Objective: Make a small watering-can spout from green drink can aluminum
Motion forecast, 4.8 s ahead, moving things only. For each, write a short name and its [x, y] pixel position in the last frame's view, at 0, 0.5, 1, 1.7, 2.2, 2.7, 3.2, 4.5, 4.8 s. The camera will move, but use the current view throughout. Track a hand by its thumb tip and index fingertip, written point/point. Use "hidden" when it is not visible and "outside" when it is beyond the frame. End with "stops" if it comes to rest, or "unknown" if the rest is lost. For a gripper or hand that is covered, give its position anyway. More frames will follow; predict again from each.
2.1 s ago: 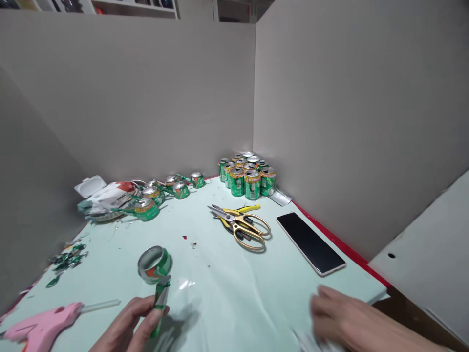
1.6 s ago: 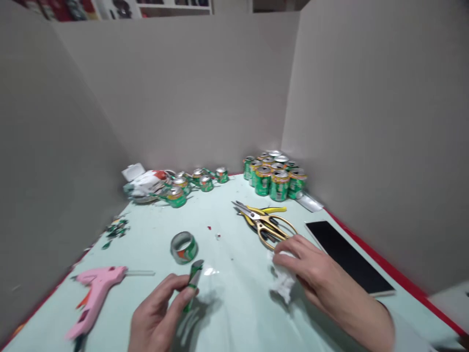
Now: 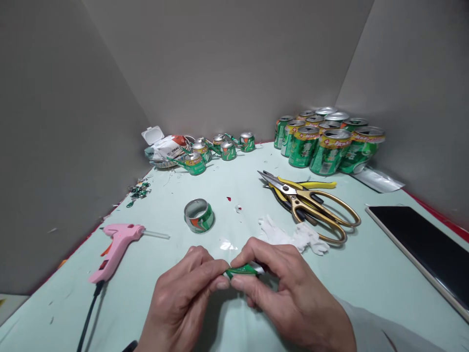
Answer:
rolled green aluminum cone: [240, 272] [238, 279] [234, 253] [217, 273] [218, 279] [222, 288] [196, 303] outside outside
left hand: [221, 277]/[235, 277] [216, 283]/[236, 281] [197, 256]/[200, 245] [217, 265]/[222, 275] [230, 272]/[231, 279] unknown
right hand: [230, 275]/[234, 280] [239, 278]/[239, 295] [250, 260]/[242, 259] [234, 283]/[231, 289] [231, 273]/[238, 291] [234, 275]/[237, 300] unknown

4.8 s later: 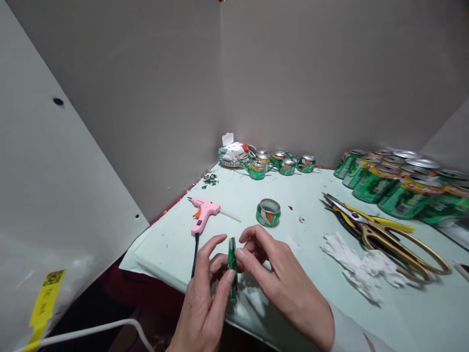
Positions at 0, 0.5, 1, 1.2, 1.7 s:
rolled green aluminum cone: [232, 266] [227, 266] [197, 252] [168, 251] [152, 245]
left hand: [232, 265]/[226, 239] [222, 267]/[229, 262] [181, 261]/[189, 254] [152, 263]/[158, 253] [137, 258]/[145, 249]
right hand: [237, 249]/[239, 250] [244, 247]/[248, 256] [228, 236]/[225, 248] [211, 222]/[213, 224] [192, 226]/[197, 218]

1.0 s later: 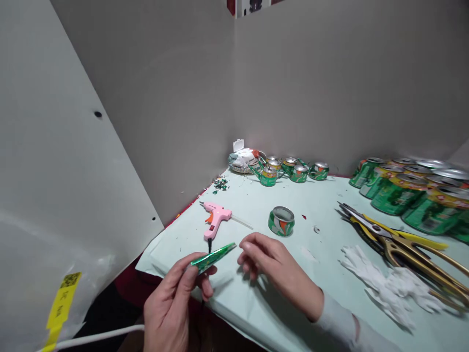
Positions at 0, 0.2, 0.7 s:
rolled green aluminum cone: [213, 257] [184, 255] [170, 248]
left hand: [198, 265]/[205, 259] [170, 265]/[175, 255] [157, 259]/[163, 251]
right hand: [243, 242]/[239, 255] [225, 227]/[226, 229] [204, 230]/[209, 222]

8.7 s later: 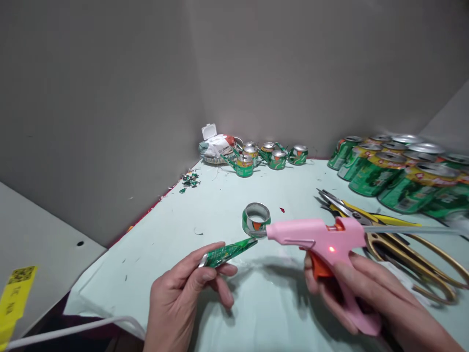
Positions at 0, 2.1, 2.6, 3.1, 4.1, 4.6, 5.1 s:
rolled green aluminum cone: [227, 253] [352, 338] [347, 341] [330, 330] [316, 315] [365, 315] outside

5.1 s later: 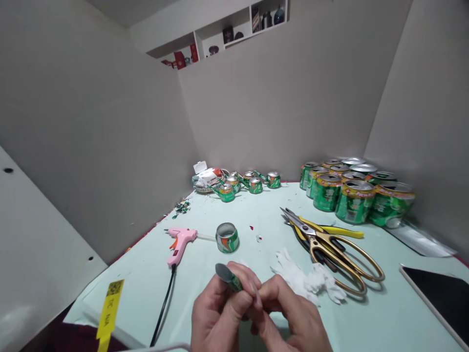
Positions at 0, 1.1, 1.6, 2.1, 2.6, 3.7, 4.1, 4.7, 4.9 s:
rolled green aluminum cone: [230, 279] [257, 277] [259, 285] [258, 273] [263, 267] [297, 254] [303, 265] [301, 261] [301, 252]
left hand: [245, 278]/[251, 293] [254, 285]/[253, 321] [249, 292]/[247, 323] [241, 287]/[248, 279] [132, 276]/[133, 259] [283, 258]/[298, 261] unknown

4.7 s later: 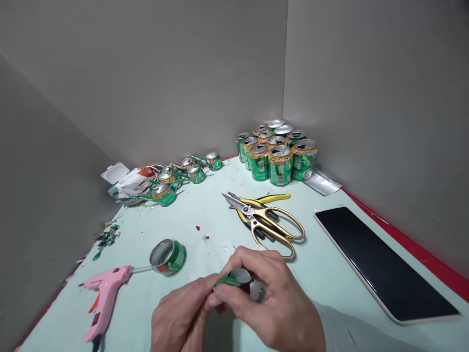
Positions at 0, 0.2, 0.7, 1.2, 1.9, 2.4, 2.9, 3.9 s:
rolled green aluminum cone: [234, 280] [232, 271] [227, 276] [226, 273] [222, 280] [216, 309] [208, 282] [168, 279]
gold-handled scissors: [263, 219] [263, 219] [263, 219] [263, 219] [263, 219] [256, 218] [257, 218] [251, 268]
right hand: [215, 290]/[225, 298] [215, 281]/[226, 291] [216, 283]/[214, 286] [220, 275]/[221, 279] [217, 284]/[216, 284] [269, 227]/[270, 227] [277, 226]/[265, 223] [270, 316]/[247, 284]

